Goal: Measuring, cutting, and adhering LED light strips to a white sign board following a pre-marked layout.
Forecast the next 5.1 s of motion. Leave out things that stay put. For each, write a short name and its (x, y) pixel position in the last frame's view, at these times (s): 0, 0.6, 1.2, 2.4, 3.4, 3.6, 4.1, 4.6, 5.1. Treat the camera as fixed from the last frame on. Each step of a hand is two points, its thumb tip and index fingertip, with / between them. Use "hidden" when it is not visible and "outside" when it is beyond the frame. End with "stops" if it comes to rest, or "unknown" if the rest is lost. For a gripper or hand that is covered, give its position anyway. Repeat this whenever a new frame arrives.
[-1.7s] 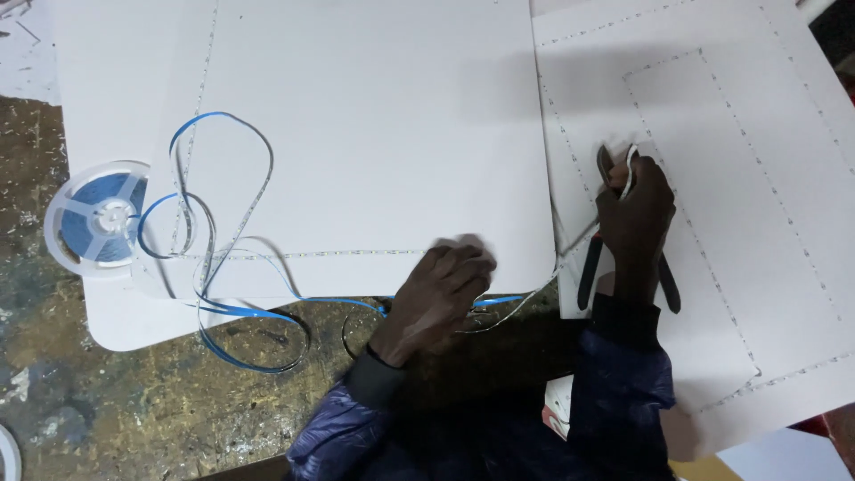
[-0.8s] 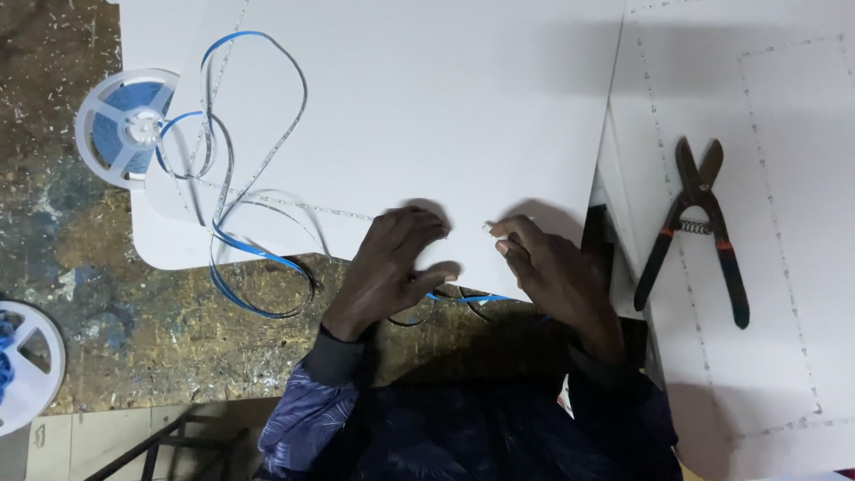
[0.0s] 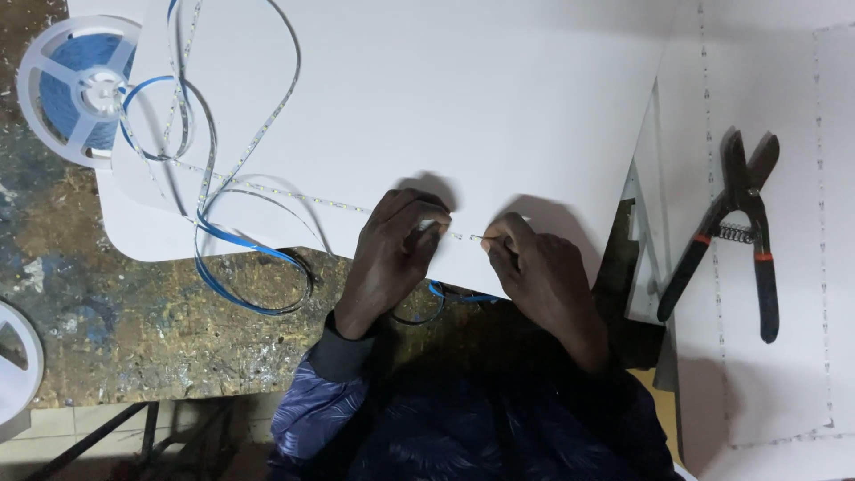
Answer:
LED light strip: (465, 237) (463, 236) (462, 236) (477, 241) (494, 244) (501, 246) (503, 248) (499, 245) (493, 242)
left hand: (439, 228)/(450, 227) (438, 227)/(449, 227) (439, 225)/(448, 227) (462, 239)/(464, 224) (448, 247)/(461, 237) (455, 254)/(472, 247) (448, 257)/(464, 251) (437, 249)/(457, 244) (449, 252)/(469, 245)
right hand: (489, 250)/(488, 237) (485, 247)/(482, 239) (483, 245)/(481, 242) (500, 253)/(485, 239) (533, 248)/(528, 240) (531, 248)/(529, 240) (541, 255)/(536, 239) (538, 256)/(531, 246) (520, 261)/(510, 245)

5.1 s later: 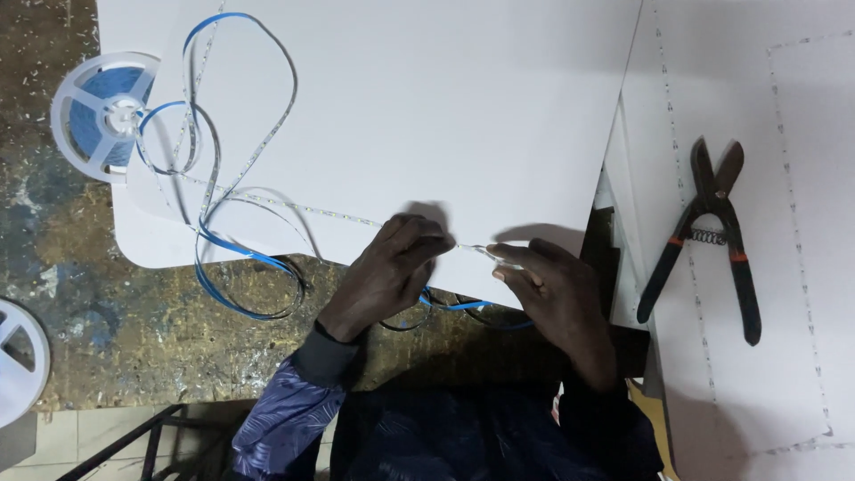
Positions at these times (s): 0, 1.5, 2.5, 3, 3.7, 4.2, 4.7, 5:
LED light strip: (473, 249) (492, 255) (528, 266) (534, 262) (537, 254) (536, 247) (540, 237) (538, 237)
left hand: (431, 258)/(450, 252) (478, 280)/(490, 256) (509, 312)/(518, 260) (506, 315)/(519, 267) (531, 265)/(534, 262) (529, 265)/(536, 264) (523, 271)/(527, 268) (529, 272)/(526, 264)
right hand: (500, 266)/(489, 251) (514, 262)/(501, 268) (551, 272)/(550, 262) (552, 265)/(550, 257) (543, 250)/(543, 248) (540, 247)/(536, 239) (532, 243)/(530, 228) (535, 246)/(534, 224)

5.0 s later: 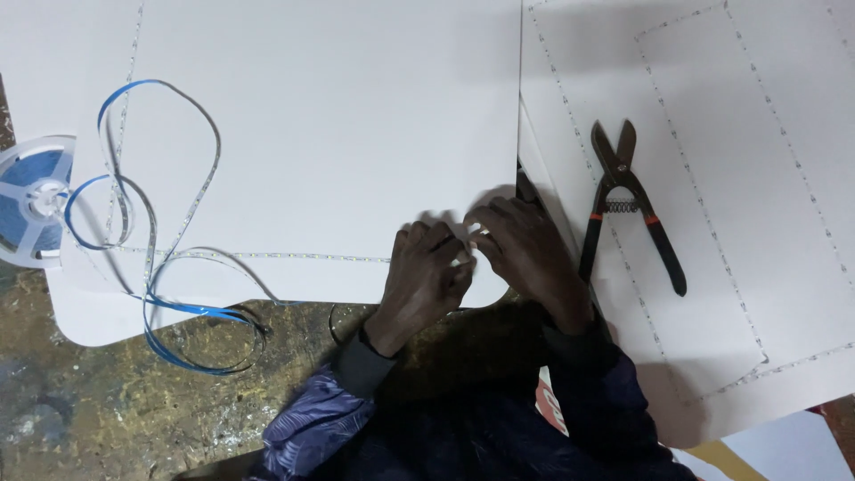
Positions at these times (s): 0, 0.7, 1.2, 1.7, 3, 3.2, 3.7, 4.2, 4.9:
white sign board: (294, 147) (292, 153) (291, 162) (415, 178) (516, 63) (512, 61) (449, 94) stops
LED light strip: (472, 235) (473, 238) (468, 258) (506, 329) (407, 221) (400, 228) (350, 259) (320, 263) (355, 233)
blue peeled backing tape: (483, 308) (483, 308) (483, 308) (483, 308) (483, 308) (390, 321) (488, 226) (453, 256) (453, 256)
left hand: (470, 269)/(466, 263) (473, 268)/(465, 257) (432, 283)/(430, 281) (458, 345)/(451, 335) (332, 228)/(286, 195) (324, 218)/(263, 189) (245, 250)/(211, 225) (291, 253)/(297, 238) (300, 256)/(311, 219)
right hand: (472, 244)/(467, 225) (487, 216)/(516, 173) (461, 208)/(473, 172) (527, 266)/(542, 226) (400, 235)/(387, 244) (398, 263)/(391, 257) (554, 183)/(544, 190) (334, 300)/(330, 282) (398, 246)/(393, 240)

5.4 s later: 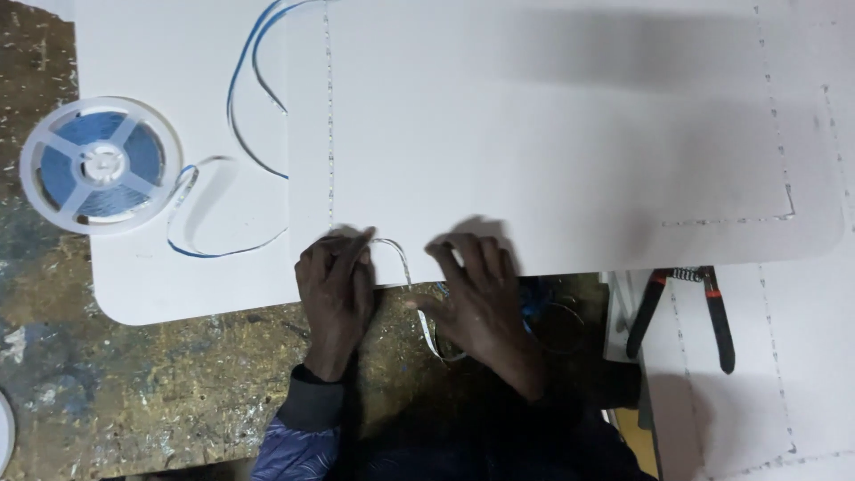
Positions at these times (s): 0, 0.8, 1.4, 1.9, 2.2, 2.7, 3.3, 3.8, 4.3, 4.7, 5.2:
white sign board: (561, 134) (561, 134) (561, 134) (561, 134) (561, 134) (561, 134) (537, 134) (486, 147) (501, 142) stops
LED light strip: (403, 261) (401, 265) (436, 239) (435, 236) (434, 237) (472, 237) (453, 231) (453, 244) (477, 247) (522, 252) (556, 256)
blue peeled backing tape: (534, 294) (534, 294) (534, 294) (534, 294) (534, 294) (534, 294) (534, 294) (534, 294) (534, 294) (534, 294) (598, 282)
left hand: (362, 257)/(374, 235) (370, 251)/(368, 230) (361, 265)/(374, 238) (360, 263)/(375, 239) (367, 265)/(379, 240) (491, 283)/(456, 233) (429, 272)/(438, 228) (357, 269)/(366, 221) (402, 275)/(406, 227) (477, 287)/(494, 242) (495, 292)/(522, 251)
right hand: (415, 299)/(427, 251) (404, 322)/(418, 285) (498, 240)/(499, 218) (500, 231)/(496, 213) (498, 234)/(497, 219) (495, 230)/(497, 214) (472, 239)/(477, 227) (539, 254)/(538, 245) (561, 255)/(555, 256) (566, 257)/(561, 260) (615, 236)/(606, 242)

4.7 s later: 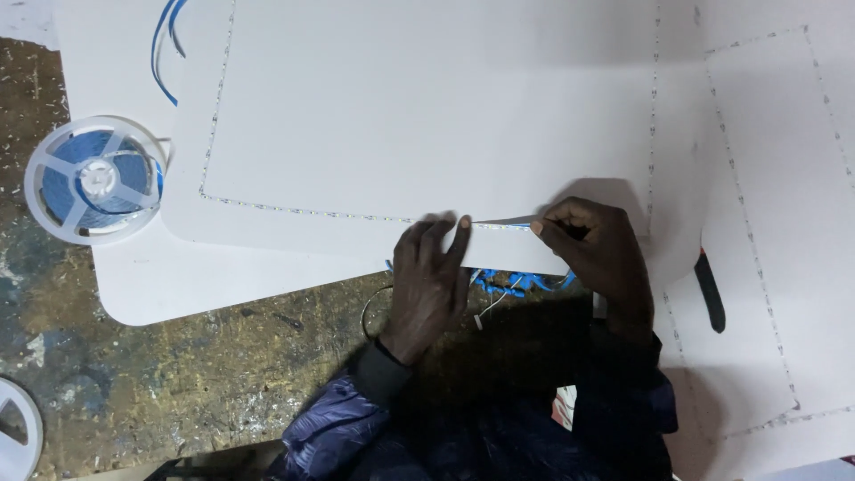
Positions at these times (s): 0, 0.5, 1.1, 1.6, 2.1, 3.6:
LED light strip: (500, 227) (532, 228) (554, 234) (536, 238) (533, 232) (543, 235)
blue peeled backing tape: (514, 281) (568, 247) (633, 277) (567, 303) stops
left hand: (460, 266)/(471, 220) (478, 270)/(498, 226) (502, 271)/(513, 231) (492, 275)/(509, 233) (501, 283)/(512, 236) (513, 279)/(516, 235)
right hand: (541, 228)/(539, 232) (587, 203)/(581, 210) (731, 246)/(765, 230) (557, 251)/(558, 246) (565, 225)/(556, 203) (565, 211)/(572, 211)

